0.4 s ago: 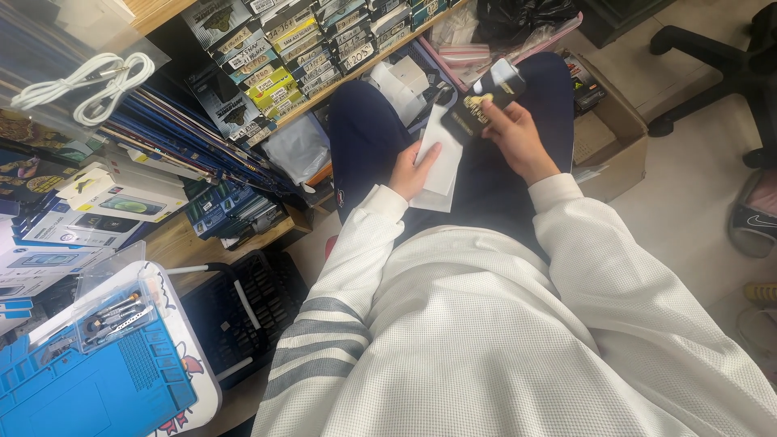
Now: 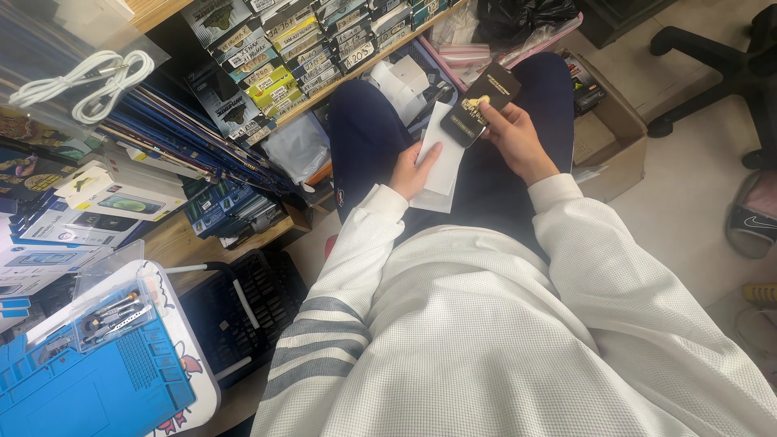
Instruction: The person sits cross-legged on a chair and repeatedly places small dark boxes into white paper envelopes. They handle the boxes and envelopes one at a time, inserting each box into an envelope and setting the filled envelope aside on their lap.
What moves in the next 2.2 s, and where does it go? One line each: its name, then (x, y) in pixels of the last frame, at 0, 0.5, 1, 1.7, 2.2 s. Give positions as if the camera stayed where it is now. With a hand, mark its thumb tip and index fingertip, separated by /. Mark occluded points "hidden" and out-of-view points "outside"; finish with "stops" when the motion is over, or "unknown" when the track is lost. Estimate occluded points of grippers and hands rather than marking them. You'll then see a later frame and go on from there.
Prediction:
black screen protector pack with gold logo: (481, 104) (465, 115) (460, 113) (462, 119) (456, 110)
right hand: (479, 103)/(476, 112) (464, 118)/(504, 67) (446, 142)/(436, 115) (473, 110)/(477, 77) (446, 158)/(425, 138)

